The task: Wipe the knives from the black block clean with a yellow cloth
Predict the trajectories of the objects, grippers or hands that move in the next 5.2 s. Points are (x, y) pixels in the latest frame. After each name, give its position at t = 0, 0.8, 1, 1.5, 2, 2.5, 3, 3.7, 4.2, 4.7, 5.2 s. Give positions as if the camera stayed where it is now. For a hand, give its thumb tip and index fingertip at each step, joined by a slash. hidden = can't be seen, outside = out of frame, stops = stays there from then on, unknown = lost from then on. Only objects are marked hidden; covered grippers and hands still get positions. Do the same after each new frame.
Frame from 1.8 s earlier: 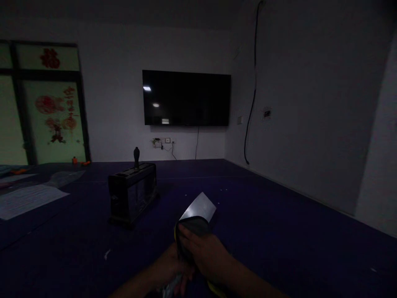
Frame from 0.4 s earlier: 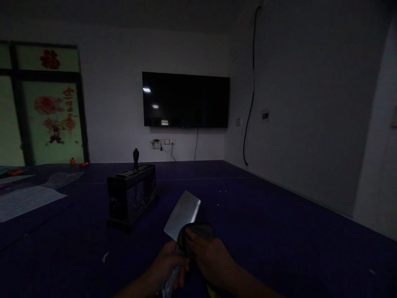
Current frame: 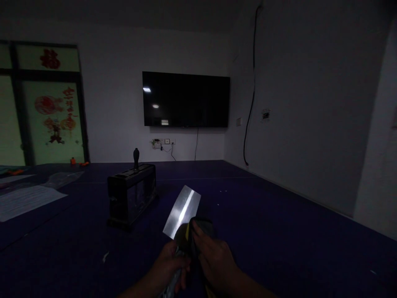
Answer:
steel cleaver with patterned handle: (179, 220) (182, 221) (183, 220) (186, 220) (186, 220) (187, 218) (188, 215) (189, 213) (188, 212) (187, 207) (185, 209)
yellow and grey cloth: (198, 230) (190, 235) (190, 234) (190, 238) (190, 237) (192, 233) (193, 229) (194, 225) (195, 226) (187, 221) (191, 222)
left hand: (191, 261)/(190, 260) (192, 266)/(192, 270) (191, 266)/(193, 272) (191, 265)/(194, 275) (191, 267)/(191, 280) (191, 271)/(193, 272) (192, 272)/(193, 273) (193, 274)/(193, 273) (193, 272)/(194, 266) (189, 269)/(192, 273) (193, 265)/(193, 259)
right hand: (202, 254)/(187, 234) (193, 263)/(176, 246) (193, 267)/(175, 246) (195, 272)/(172, 250) (196, 271)/(173, 249) (196, 261)/(177, 239) (198, 259)/(178, 239) (200, 255)/(180, 232) (202, 251)/(183, 228) (186, 250)/(170, 235) (196, 247)/(179, 229)

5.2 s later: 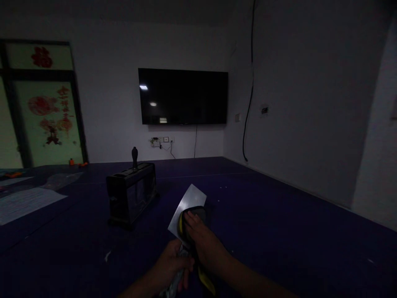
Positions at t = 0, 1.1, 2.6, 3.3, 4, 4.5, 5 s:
steel cleaver with patterned handle: (185, 206) (197, 205) (202, 201) (187, 228) (187, 230) (186, 230) (189, 227)
yellow and grey cloth: (192, 219) (191, 220) (197, 219) (200, 222) (199, 222) (199, 222) (201, 225)
left hand: (195, 261)/(195, 255) (193, 270)/(195, 268) (193, 274)/(197, 269) (193, 271)/(194, 269) (194, 276)/(198, 270) (194, 274)/(196, 271) (192, 272)/(196, 269)
right hand: (198, 243)/(181, 226) (194, 247)/(174, 230) (202, 239)/(184, 218) (205, 233)/(193, 209) (206, 233)/(190, 211) (205, 232)/(190, 212) (208, 229)/(197, 207)

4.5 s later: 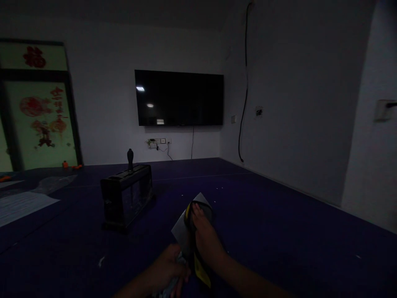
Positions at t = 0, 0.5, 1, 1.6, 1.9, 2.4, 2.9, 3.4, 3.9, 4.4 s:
yellow and grey cloth: (195, 223) (197, 227) (195, 225) (197, 227) (196, 226) (197, 228) (201, 233) (198, 230) (202, 233) (199, 229)
left hand: (189, 276)/(192, 273) (188, 275)/(192, 272) (188, 278)/(193, 273) (186, 276)/(193, 268) (188, 279)/(192, 276) (187, 277)/(194, 268) (186, 277)/(196, 258) (188, 279)/(193, 273) (185, 278)/(197, 258) (186, 279)/(198, 264)
right hand: (201, 233)/(186, 214) (204, 231)/(193, 208) (202, 233)/(186, 212) (204, 229)/(194, 208) (203, 229)/(191, 209) (204, 227)/(195, 207) (206, 225)/(200, 204) (205, 225)/(195, 205) (207, 223)/(202, 203) (204, 223)/(195, 205)

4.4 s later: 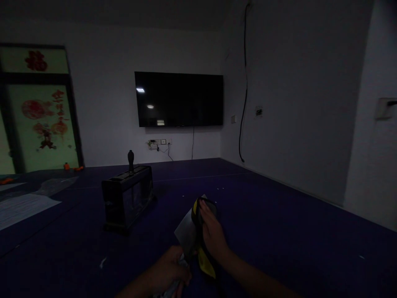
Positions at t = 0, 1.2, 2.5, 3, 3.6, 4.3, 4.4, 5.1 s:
steel cleaver with patterned handle: (187, 234) (190, 235) (180, 227) (178, 225) (178, 224) (182, 223) (180, 223) (186, 225)
yellow and grey cloth: (200, 230) (205, 230) (197, 221) (196, 222) (199, 232) (200, 235) (199, 235) (207, 257)
left hand: (188, 280)/(200, 265) (187, 283)/(199, 271) (189, 267)/(192, 246) (185, 259)/(192, 256) (188, 253)/(189, 250) (183, 246)/(177, 225) (181, 245)/(173, 224) (180, 240)/(177, 227)
right hand: (205, 224)/(196, 206) (211, 218)/(204, 199) (204, 232)/(187, 216) (202, 232)/(186, 219) (205, 228)/(192, 211) stops

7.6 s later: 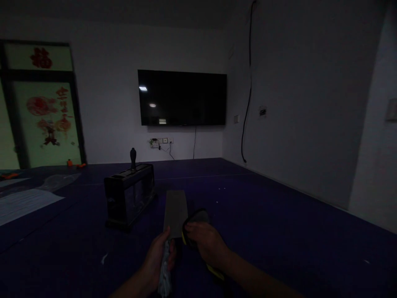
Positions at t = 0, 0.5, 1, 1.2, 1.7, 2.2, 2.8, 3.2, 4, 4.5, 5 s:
steel cleaver with patterned handle: (175, 223) (177, 223) (176, 223) (177, 223) (181, 226) (180, 226) (184, 228) (182, 228) (186, 231) (188, 232) (189, 234)
yellow and grey cloth: (196, 223) (197, 221) (197, 222) (197, 224) (196, 225) (195, 227) (198, 226) (196, 228) (200, 228) (202, 229) (203, 229)
left hand: (171, 223)/(173, 248) (172, 224)/(174, 248) (173, 224)/(174, 249) (174, 227)/(175, 250) (178, 228)/(177, 251) (177, 228)/(177, 251) (180, 231)/(178, 254) (179, 231)/(178, 252) (181, 234)/(179, 259) stops
right hand: (197, 240)/(183, 239) (198, 238)/(184, 230) (197, 241)/(183, 237) (198, 241)/(184, 236) (204, 230)/(190, 220) (201, 234)/(188, 229) (207, 229)/(192, 212) (205, 229)/(191, 221) (209, 226)/(195, 215) (209, 225)/(197, 209) (210, 223)/(198, 208)

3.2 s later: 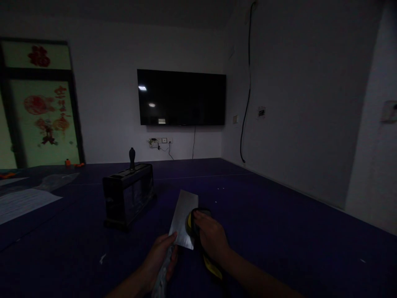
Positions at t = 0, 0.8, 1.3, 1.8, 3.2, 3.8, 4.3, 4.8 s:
steel cleaver with patterned handle: (181, 228) (185, 231) (187, 231) (188, 233) (186, 233) (178, 228) (190, 236) (181, 229)
yellow and grey cloth: (195, 228) (199, 228) (201, 228) (202, 229) (198, 228) (191, 229) (203, 227) (195, 223)
left hand: (178, 230)/(177, 251) (180, 233)/(177, 258) (180, 233)/(177, 258) (182, 235)/(178, 259) (181, 234)/(178, 260) (180, 231)/(177, 257) (184, 237)/(180, 261) (178, 233)/(177, 257)
right hand: (204, 228)/(190, 221) (208, 226)/(194, 215) (208, 224)/(196, 209) (209, 223)/(197, 207) (200, 221)/(194, 213) (193, 234)/(184, 228) (204, 216)/(198, 204) (198, 231)/(184, 219)

